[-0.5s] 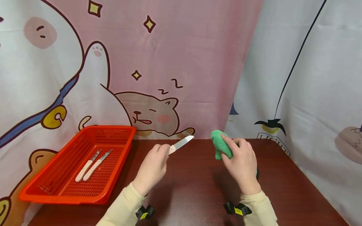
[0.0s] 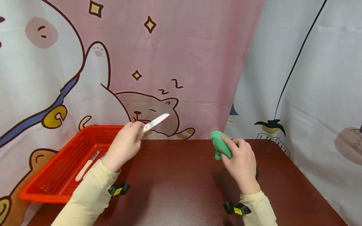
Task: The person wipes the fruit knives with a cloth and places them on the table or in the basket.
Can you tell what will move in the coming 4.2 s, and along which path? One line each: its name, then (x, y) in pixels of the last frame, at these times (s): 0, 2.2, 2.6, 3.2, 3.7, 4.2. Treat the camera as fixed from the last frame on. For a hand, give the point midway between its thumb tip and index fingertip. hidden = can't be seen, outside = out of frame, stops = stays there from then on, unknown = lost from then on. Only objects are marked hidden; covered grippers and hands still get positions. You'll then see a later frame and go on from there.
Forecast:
white-handled fruit knife: (152, 124) hidden (111, 157) (109, 161) stops
green cloth: (222, 146) (219, 148) (219, 147) (218, 149) (217, 153) (204, 166)
right hand: (226, 145) (224, 146) (224, 146) (223, 147) (221, 150) (206, 163)

